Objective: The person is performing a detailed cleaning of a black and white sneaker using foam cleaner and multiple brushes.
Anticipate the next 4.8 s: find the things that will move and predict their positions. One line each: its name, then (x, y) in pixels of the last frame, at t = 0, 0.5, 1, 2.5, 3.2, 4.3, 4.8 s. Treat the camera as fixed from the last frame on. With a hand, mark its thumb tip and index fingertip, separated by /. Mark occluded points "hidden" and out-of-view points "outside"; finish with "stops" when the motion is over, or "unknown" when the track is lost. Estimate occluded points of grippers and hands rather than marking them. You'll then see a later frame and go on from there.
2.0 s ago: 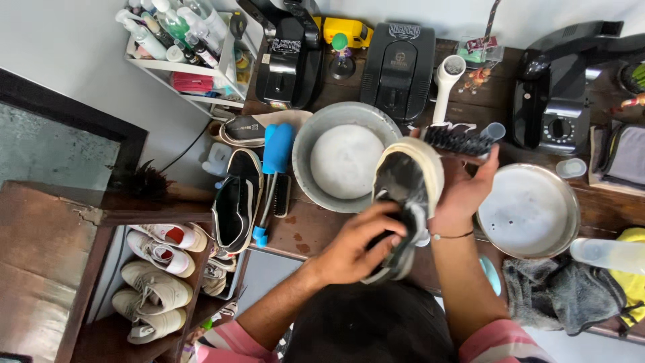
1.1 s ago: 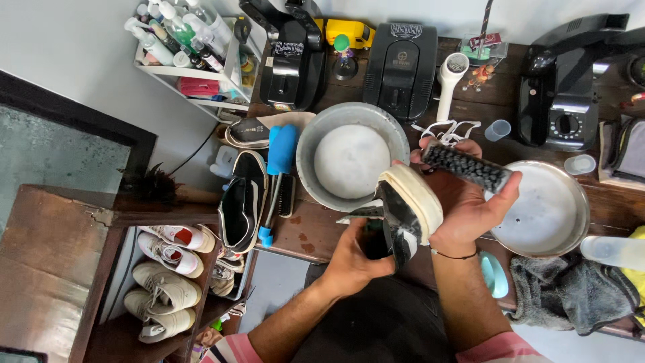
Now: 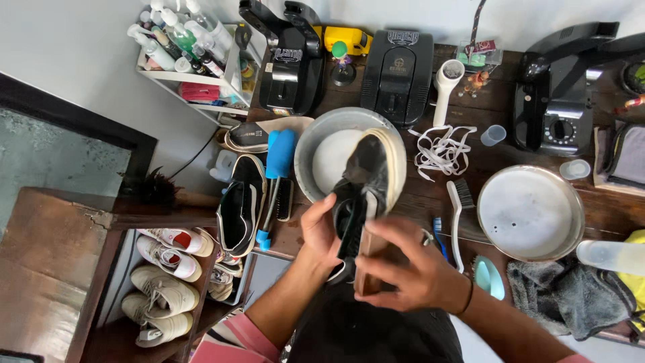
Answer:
black and white sneaker: (367, 192) (380, 208) (381, 200) (373, 183) (345, 202) (451, 235) (448, 226)
wooden brush with black bristles: (365, 257) (409, 207) (380, 243) (364, 232) (495, 191) (532, 217) (551, 215)
left hand: (334, 199)/(357, 190) (347, 203)/(377, 196) (348, 198)/(374, 191) (337, 189)/(371, 183) (303, 187)/(328, 174) (405, 194)/(452, 207) (401, 192)/(450, 198)
right hand: (374, 261)/(372, 262) (388, 239)/(402, 216) (373, 268)/(383, 249) (358, 253)/(366, 228) (468, 198)/(497, 182) (501, 217)/(537, 209) (528, 209)/(572, 207)

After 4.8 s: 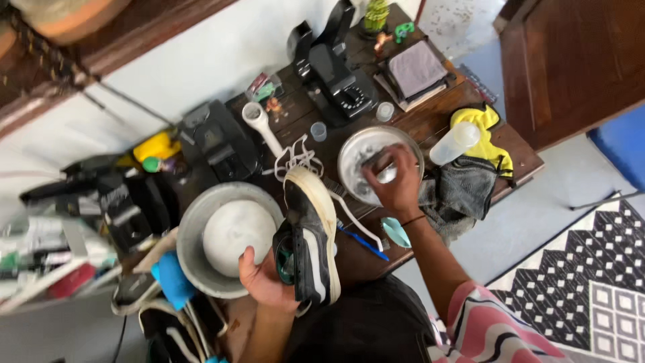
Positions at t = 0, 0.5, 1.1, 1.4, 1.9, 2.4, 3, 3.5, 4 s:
black and white sneaker: (307, 240) (281, 246) (267, 270) (277, 258) (274, 259) (273, 259) (253, 260) (273, 270) (273, 277)
wooden brush with black bristles: (378, 163) (390, 169) (375, 160) (411, 167) (389, 160) (394, 160) (351, 199) (275, 240) (273, 265)
left hand: (251, 248)/(292, 219) (248, 264)/(266, 229) (246, 298)/(265, 248) (265, 287)/(277, 263) (250, 265)/(265, 242) (248, 261)/(262, 237) (236, 262)/(250, 240) (255, 265)/(268, 255) (252, 264)/(264, 262)
right hand: (364, 170)/(384, 149) (414, 161)/(380, 164) (397, 151)/(372, 153) (426, 174)/(400, 154) (394, 169)/(395, 159) (405, 162)/(409, 157) (349, 221)/(354, 179) (282, 282)/(267, 248) (275, 298)/(258, 253)

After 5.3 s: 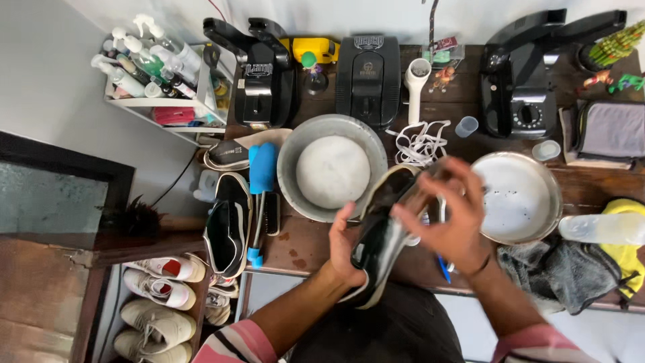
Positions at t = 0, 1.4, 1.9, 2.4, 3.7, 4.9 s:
black and white sneaker: (382, 232) (373, 222) (371, 212) (370, 233) (368, 236) (367, 256)
wooden brush with black bristles: (421, 195) (380, 244) (361, 268) (391, 214) (398, 219) (382, 307)
left hand: (350, 209)/(389, 213) (339, 196)/(389, 206) (332, 198)/(369, 195) (340, 193)/(379, 198) (361, 236)/(360, 262) (357, 226)/(384, 232)
right hand: (389, 217)/(410, 191) (364, 266)/(373, 232) (355, 274)/(362, 239) (368, 239)/(379, 219) (373, 254)/(395, 208) (377, 329)/(373, 286)

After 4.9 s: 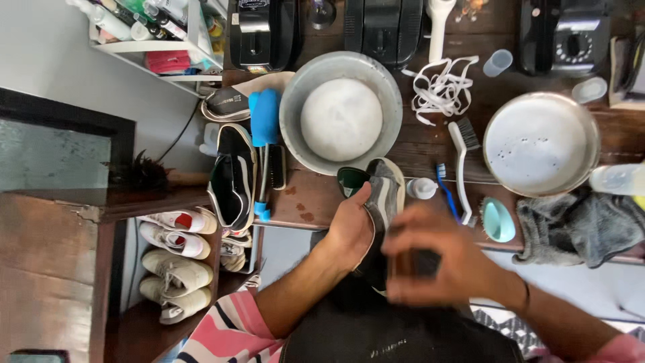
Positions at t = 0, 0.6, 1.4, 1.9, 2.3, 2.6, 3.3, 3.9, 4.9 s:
black and white sneaker: (381, 212) (381, 213) (381, 210) (383, 222) (384, 208) (382, 217) (379, 215) (379, 229) (353, 157)
wooden brush with black bristles: (397, 267) (395, 280) (388, 261) (399, 228) (394, 255) (391, 238) (394, 301) (414, 237) (426, 199)
left hand: (371, 181)/(400, 186) (372, 184)/(405, 188) (375, 180)/(408, 187) (373, 178)/(408, 189) (375, 176)/(413, 188) (372, 180)/(405, 188) (362, 188)/(399, 194) (366, 220)/(398, 219) (390, 171)/(381, 190)
right hand: (392, 290)/(388, 246) (389, 309)/(389, 259) (380, 271)/(390, 231) (384, 262)/(396, 221) (387, 266)/(393, 223) (380, 254)/(388, 219) (387, 323)/(383, 274) (403, 266)/(408, 226) (404, 230)/(433, 188)

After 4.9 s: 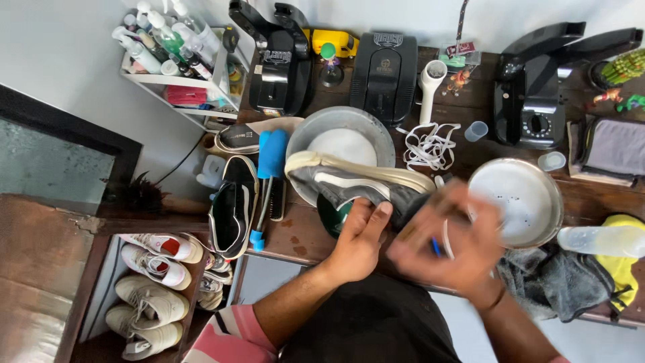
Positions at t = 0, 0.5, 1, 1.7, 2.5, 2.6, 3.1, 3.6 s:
black and white sneaker: (358, 190) (352, 189) (344, 193) (357, 194) (372, 195) (382, 211) (383, 214) (386, 224)
wooden brush with black bristles: (418, 228) (417, 220) (423, 217) (401, 248) (389, 256) (415, 221) (419, 213) (414, 218)
left hand: (389, 204)/(380, 220) (390, 209)/(375, 223) (393, 215)/(380, 237) (386, 209)/(371, 223) (383, 197)/(366, 223) (384, 199)/(371, 228) (357, 184)/(399, 214) (362, 189)/(398, 232)
right hand: (398, 255)/(425, 219) (394, 250)/(420, 215) (397, 248)/(424, 212) (385, 271)/(411, 233) (373, 281)/(390, 239) (386, 257)/(409, 217) (386, 255)/(412, 219) (383, 257)/(406, 222)

